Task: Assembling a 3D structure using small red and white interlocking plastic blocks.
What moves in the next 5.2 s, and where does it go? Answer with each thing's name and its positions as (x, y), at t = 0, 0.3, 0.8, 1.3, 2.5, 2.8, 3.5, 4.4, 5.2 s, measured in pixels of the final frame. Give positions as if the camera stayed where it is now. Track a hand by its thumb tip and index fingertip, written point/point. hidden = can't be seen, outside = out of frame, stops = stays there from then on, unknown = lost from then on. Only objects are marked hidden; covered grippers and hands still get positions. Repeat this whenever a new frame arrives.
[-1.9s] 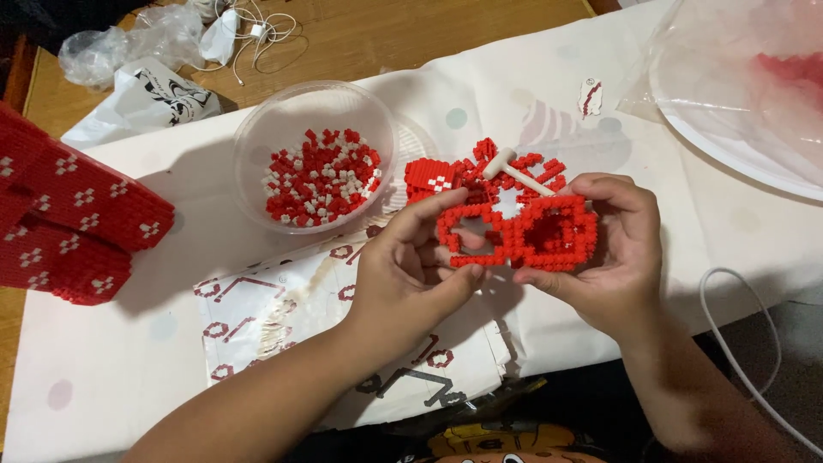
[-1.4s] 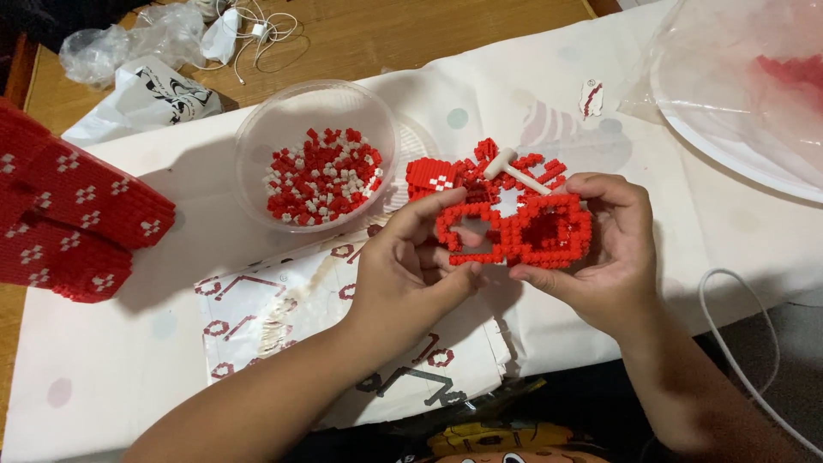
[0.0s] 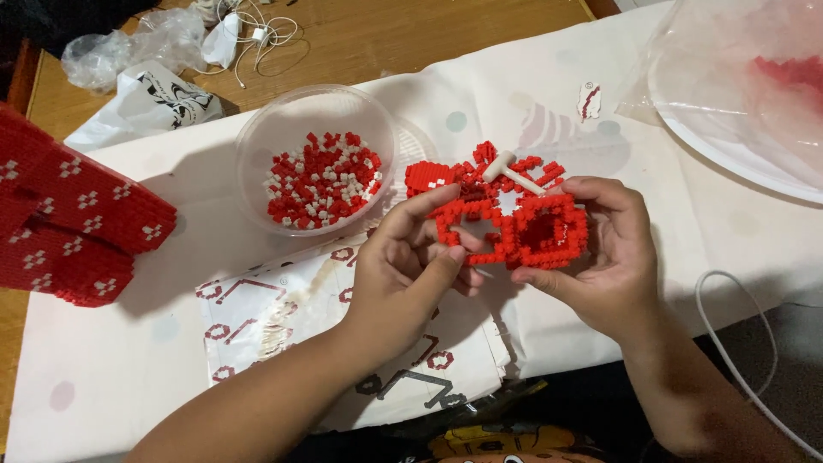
hollow red block assembly with white flower patterns: (545, 231) (543, 233) (544, 232) (541, 233) (587, 150) (609, 148) stops
thin red block frame: (471, 231) (471, 232) (469, 230) (468, 230) (469, 251) (472, 252) (503, 272) (509, 255) (516, 253)
left hand: (460, 249)/(456, 188) (462, 247)/(457, 191) (457, 247)/(443, 189) (459, 247)/(442, 191) (449, 251)/(452, 193) (458, 262)/(461, 214) (468, 298)/(478, 289) (457, 252)/(464, 245) (481, 277)/(480, 272)
right hand: (518, 286)/(572, 188) (514, 287)/(571, 190) (512, 287)/(575, 189) (511, 284)/(569, 190) (556, 167)/(585, 105) (486, 244)/(481, 232) (499, 236)/(501, 244) (512, 227)/(505, 225) (486, 257)/(483, 243)

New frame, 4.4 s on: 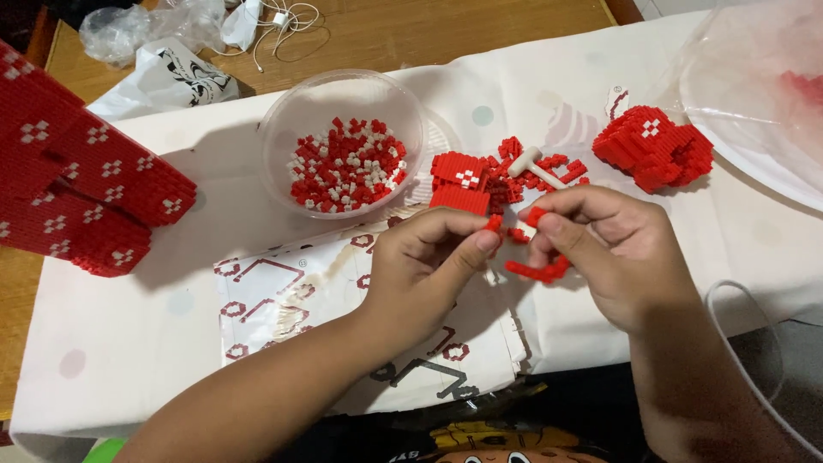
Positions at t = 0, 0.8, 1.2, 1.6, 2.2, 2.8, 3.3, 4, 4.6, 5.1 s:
hollow red block assembly with white flower patterns: (653, 148) (653, 148) (653, 148) (653, 148) (653, 148) (653, 148) (653, 148) (653, 148) (655, 148) (604, 190)
thin red block frame: (538, 250) (550, 247) (547, 246) (560, 235) (564, 248) (574, 272) (547, 259) (544, 236) (530, 223) (497, 215)
small red block piece: hidden hidden (509, 246) (509, 273) hidden hidden hidden hidden (509, 260) hidden
left hand: (490, 242)/(497, 236) (512, 269)/(511, 263) (503, 258)/(503, 246) (512, 280)/(511, 274) (491, 280)/(465, 287) (519, 285)/(529, 236) (505, 261)/(510, 220) (511, 267)/(513, 215) (496, 250)/(500, 209) (464, 237)/(471, 207)
right hand: (544, 222)/(535, 220) (519, 249)/(517, 235) (526, 237)/(520, 230) (542, 233)/(542, 228) (548, 276)/(534, 263) (582, 261)/(580, 249) (569, 272)/(565, 180) (600, 210)/(590, 183) (649, 187)/(696, 131) (589, 248)/(668, 179)

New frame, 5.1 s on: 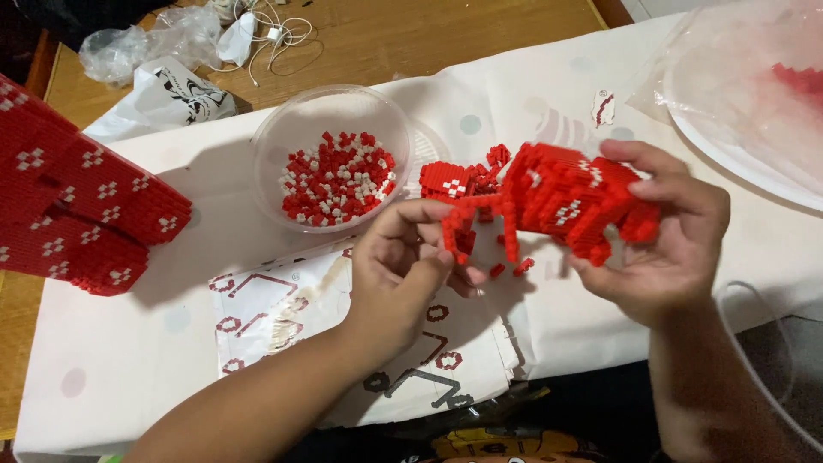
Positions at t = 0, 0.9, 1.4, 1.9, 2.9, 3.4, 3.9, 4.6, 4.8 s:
hollow red block assembly with white flower patterns: (579, 199) (579, 228) (575, 236) (550, 249) (548, 254) (543, 261) (543, 269) (544, 275) (547, 274)
thin red block frame: (480, 225) (474, 234) (476, 231) (492, 240) (476, 264) (481, 268) (465, 272) (465, 274) (465, 282)
left hand: (448, 248)/(454, 219) (443, 247)/(448, 223) (443, 249)/(445, 225) (471, 257)/(471, 215) (473, 258)/(486, 212) (490, 289)/(490, 227) (489, 296)/(478, 201) (492, 297)/(485, 204) (491, 301)/(487, 206)
right hand: (573, 255)/(644, 185) (581, 288)/(618, 152) (552, 291)/(593, 198) (535, 294)/(546, 210) (532, 294)/(549, 214) (526, 300)/(540, 220) (526, 305)/(534, 225) (529, 311)/(533, 225) (535, 315)/(538, 223)

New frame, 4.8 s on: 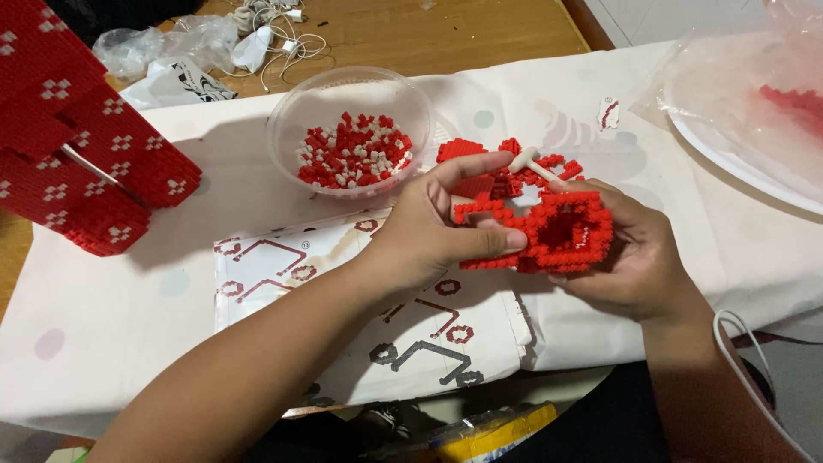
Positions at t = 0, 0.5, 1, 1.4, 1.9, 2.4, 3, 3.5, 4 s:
left hand: (518, 242)/(512, 161) (521, 255)/(521, 164) (520, 255)/(514, 161) (524, 249)/(512, 162) (522, 247)/(512, 161) (519, 245)/(500, 189) (522, 244)/(484, 203) (523, 243)/(471, 203) (520, 243)/(466, 206)

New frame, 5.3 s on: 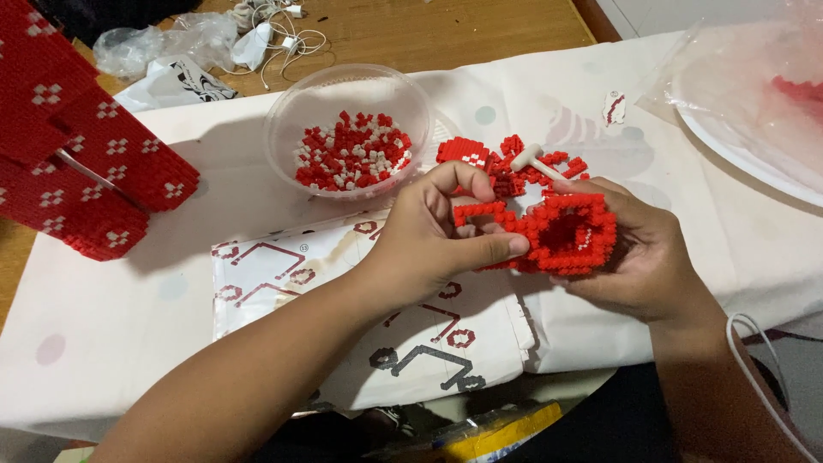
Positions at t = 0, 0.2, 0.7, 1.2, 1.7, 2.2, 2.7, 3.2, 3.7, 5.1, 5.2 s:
hollow red block assembly with white flower patterns: (571, 233) (572, 233) (571, 230) (573, 228) (665, 152) (658, 164) stops
thin red block frame: (489, 229) (488, 229) (489, 228) (490, 226) (478, 206) (519, 192) (516, 168) (501, 174) (502, 182) (506, 188) (506, 188)
small red block piece: hidden hidden hidden hidden (513, 251) (513, 251) (536, 237) (562, 220) (541, 211) (535, 219) (535, 219)
left hand: (518, 247)/(483, 205) (519, 248)/(487, 206) (519, 248)/(494, 204) (521, 245)/(498, 193) (461, 177)/(469, 176) (480, 192)/(494, 162) (491, 204)/(485, 160) (492, 201)/(453, 209) (493, 202)/(453, 210) (497, 208)/(459, 216) (498, 209)/(458, 215)
right hand: (549, 282)/(561, 185) (547, 280)/(558, 181) (548, 280)/(557, 179) (559, 284)/(571, 183) (645, 186)/(683, 116) (587, 225)/(583, 190) (527, 255)/(525, 225) (570, 219)/(563, 206) (555, 208)/(555, 190) (550, 216)/(576, 200) (551, 217)/(575, 203)

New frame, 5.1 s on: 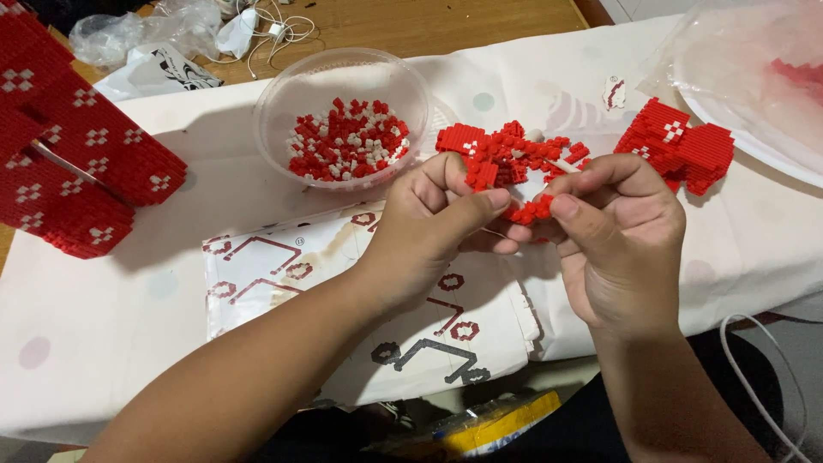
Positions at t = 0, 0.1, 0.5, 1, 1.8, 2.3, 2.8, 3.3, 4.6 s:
hollow red block assembly with white flower patterns: (675, 147) (675, 147) (675, 147) (675, 147) (675, 147) (675, 147) (674, 145) (629, 176) (596, 203)
thin red block frame: (512, 174) (512, 174) (512, 174) (512, 176) (529, 174) (551, 197) (545, 196) (530, 185) (530, 219)
left hand: (503, 195)/(463, 203) (504, 195)/(462, 202) (502, 196)/(460, 204) (507, 203)/(463, 204) (505, 193)/(489, 184) (509, 192)/(526, 176) (498, 186)/(513, 157) (495, 185)/(505, 138) (504, 245)/(525, 245)
right hand: (558, 202)/(584, 185) (558, 203)/(583, 188) (556, 206)/(591, 190) (548, 203)/(595, 208) (576, 214)/(593, 160) (586, 188)/(588, 179) (651, 174)/(713, 112) (592, 220)/(643, 155) (558, 249)/(605, 167)

